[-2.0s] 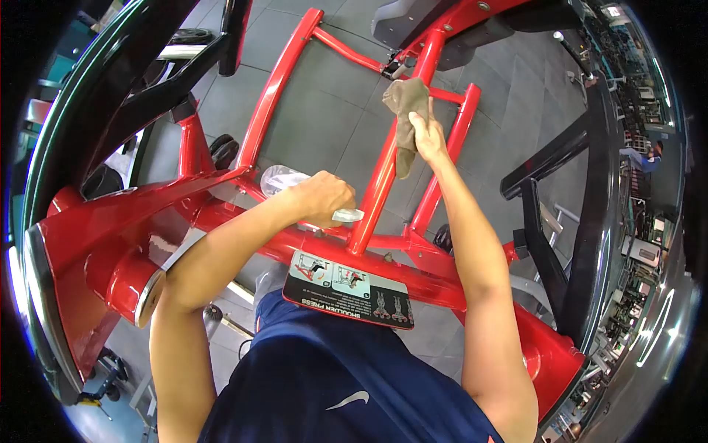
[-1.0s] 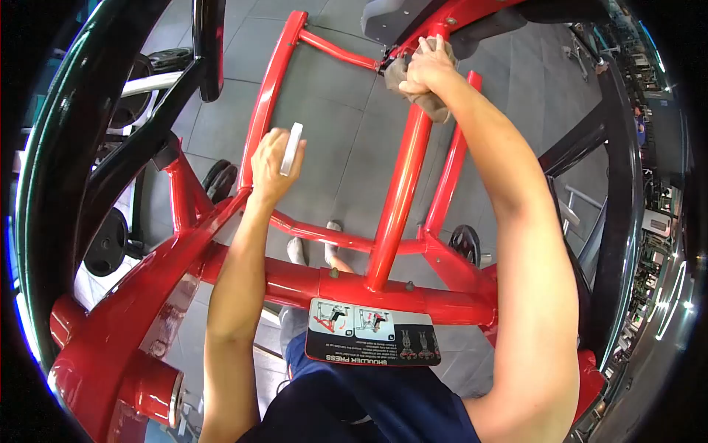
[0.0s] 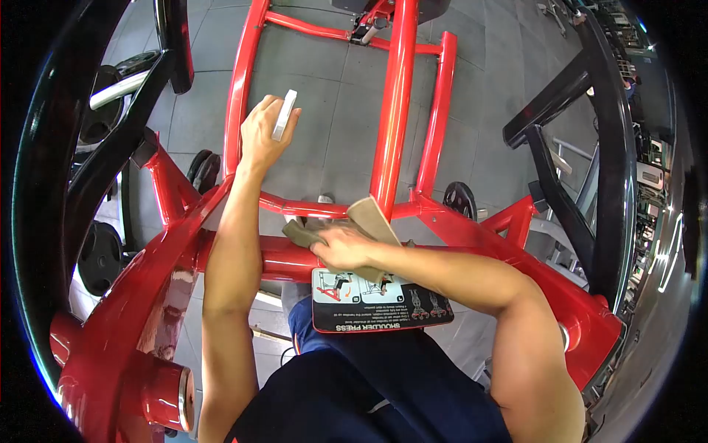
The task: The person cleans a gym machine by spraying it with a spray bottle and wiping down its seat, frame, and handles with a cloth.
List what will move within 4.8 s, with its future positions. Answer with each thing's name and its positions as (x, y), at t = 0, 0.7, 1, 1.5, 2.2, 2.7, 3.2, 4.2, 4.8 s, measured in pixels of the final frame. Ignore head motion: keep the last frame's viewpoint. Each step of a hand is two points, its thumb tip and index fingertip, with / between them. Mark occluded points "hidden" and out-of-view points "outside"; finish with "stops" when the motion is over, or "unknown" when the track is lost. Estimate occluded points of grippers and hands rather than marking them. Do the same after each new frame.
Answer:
clear spray bottle with white nozzle: (283, 119) (293, 122) (293, 121) (298, 124) (317, 127) (315, 128) (319, 128) (314, 137) (315, 144)
olive-brown cleaning cloth: (356, 229) (386, 209) (394, 88) (391, 16) (383, 68) outside hidden outside outside
left hand: (298, 110)/(286, 113) (310, 117)/(298, 118) (307, 116)/(296, 114) (310, 117)/(301, 112) (328, 123)/(318, 118) (327, 125)/(318, 120) (334, 127)/(322, 119) (328, 134)/(319, 127) (330, 138)/(323, 131)
right hand: (312, 248)/(315, 246) (358, 249)/(373, 233) (369, 103)/(381, 83) (382, 21)/outside (428, 30)/(413, 30) unknown

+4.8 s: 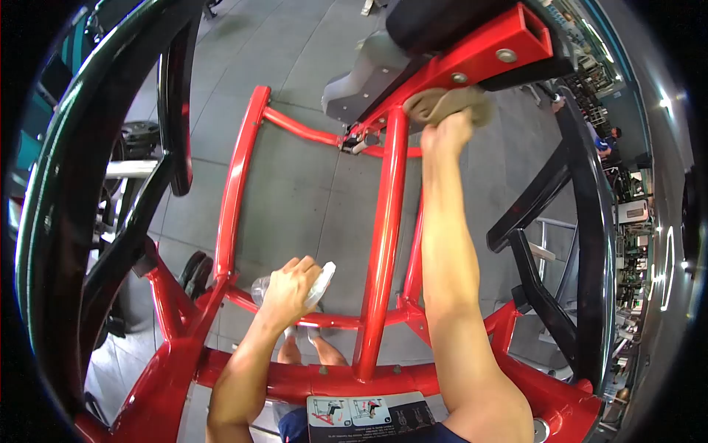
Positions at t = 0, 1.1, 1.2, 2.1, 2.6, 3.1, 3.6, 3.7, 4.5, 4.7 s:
clear spray bottle with white nozzle: (310, 290) (297, 291) (298, 292) (293, 294) (295, 292) (296, 298) (288, 296) (286, 296) (285, 274) (288, 277)
olive-brown cleaning cloth: (447, 106) (393, 115) (404, 128) (417, 94) (377, 213) (383, 151) (374, 240) (378, 210) (351, 350) (358, 387)
left hand: (323, 285)/(316, 278) (312, 294)/(314, 281) (312, 294)/(314, 281) (317, 291)/(308, 285) (320, 294)/(317, 285) (314, 302)/(319, 288) (312, 297)/(314, 286) (308, 299)/(312, 286) (299, 270)/(290, 263) (304, 272)/(292, 265)
right hand: (469, 101)/(455, 95) (381, 114)/(389, 98) (378, 140)/(384, 126) (393, 100)/(401, 76) (373, 243)/(381, 218) (407, 122)/(390, 129) (363, 282)/(369, 247) (367, 238)/(369, 205) (327, 381)/(342, 375) (360, 406)/(369, 400)

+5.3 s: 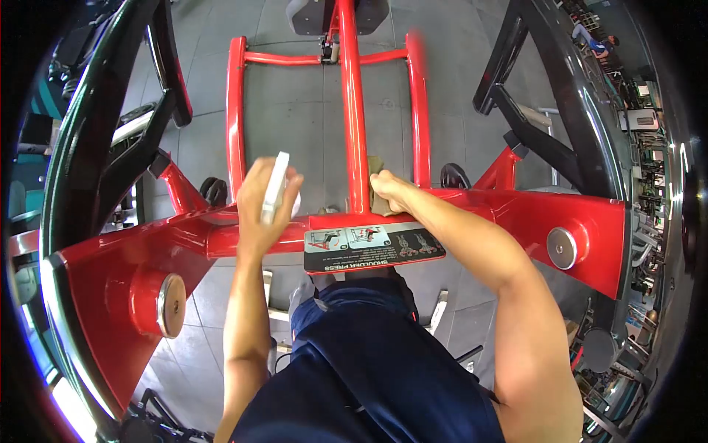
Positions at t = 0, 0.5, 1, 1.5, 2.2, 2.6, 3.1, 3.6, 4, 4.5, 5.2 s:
clear spray bottle with white nozzle: (277, 190) (262, 326) (264, 295) (236, 289) (244, 356) (236, 361) (206, 360) (203, 355) (203, 351) (214, 357) (237, 361)
olive-brown cleaning cloth: (378, 190) (326, 225) (307, 230) (250, 204) (250, 226) (243, 227) (238, 220) (259, 236) (214, 234) (192, 278) (65, 259)
left hand: (296, 180)/(290, 174) (287, 310)/(275, 302) (277, 285)/(271, 282) (240, 272)/(235, 275) (248, 347)/(246, 349) (237, 345)/(235, 347) (211, 350)/(209, 350) (208, 346)/(206, 347) (209, 340)/(207, 342) (220, 342)/(218, 345) (239, 346)/(236, 347)
right hand: (369, 178)/(363, 189) (317, 250)/(308, 240) (305, 215)/(302, 206) (211, 184)/(222, 185) (215, 250)/(222, 239) (216, 260)/(216, 231) (214, 238)/(225, 236) (245, 244)/(265, 220) (211, 227)/(209, 213) (207, 275)/(188, 257) unknown

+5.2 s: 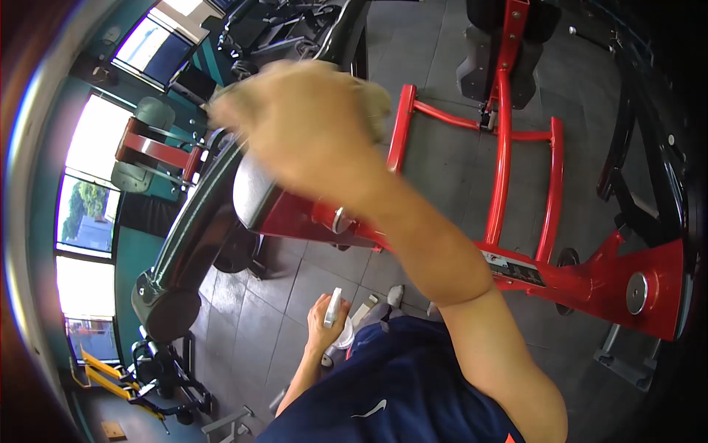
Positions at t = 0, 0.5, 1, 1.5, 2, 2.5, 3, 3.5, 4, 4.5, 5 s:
clear spray bottle with white nozzle: (335, 316) (329, 322) (317, 328) (317, 328) (320, 327) (318, 334) (321, 324) (331, 323) (322, 322) (349, 315) (454, 290)
olive-brown cleaning cloth: (360, 103) (343, 253) (357, 274) (419, 243) (402, 235) (434, 220) (417, 229) (384, 233) (450, 284) (439, 267) (554, 298)
left hand: (348, 303)/(343, 305) (341, 311)/(336, 313) (328, 318)/(325, 320) (327, 320)/(325, 321) (330, 321)/(328, 320) (326, 326)/(325, 325) (330, 317)/(329, 318) (340, 316)/(339, 316) (331, 318)/(330, 319) (366, 314)/(361, 311) (466, 292)/(466, 282)
right hand: (226, 120)/(259, 104) (341, 270)/(340, 257) (375, 260)/(378, 255) (389, 243)/(393, 221) (388, 214)/(402, 211) (402, 195)/(412, 211) (384, 244)/(392, 218) (364, 257)/(368, 254) (472, 282)/(474, 270) (407, 270)/(425, 248) (525, 292)/(545, 278)

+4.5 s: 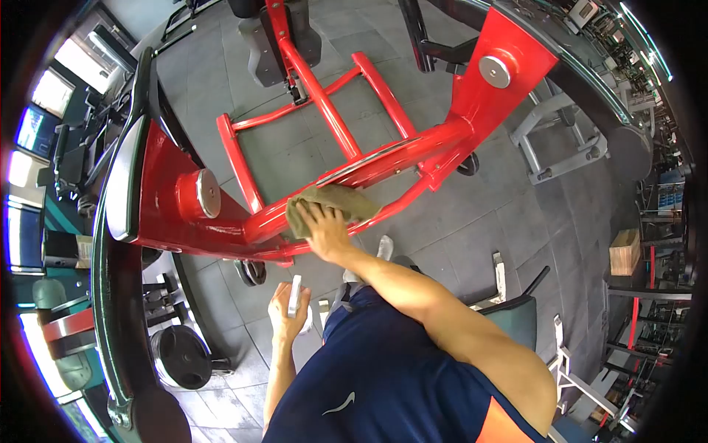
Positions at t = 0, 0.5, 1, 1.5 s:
clear spray bottle with white nozzle: (297, 303) (356, 209) (317, 270) (286, 299)
olive-brown cleaning cloth: (330, 206) (442, 149) (357, 192) (361, 188)
left hand: (308, 290)/(303, 292) (366, 201)/(359, 195) (329, 257)/(321, 257) (299, 292)/(291, 296)
right hand: (309, 232)/(305, 200) (416, 166)/(421, 143) (318, 228)/(320, 197) (313, 217)/(316, 206)

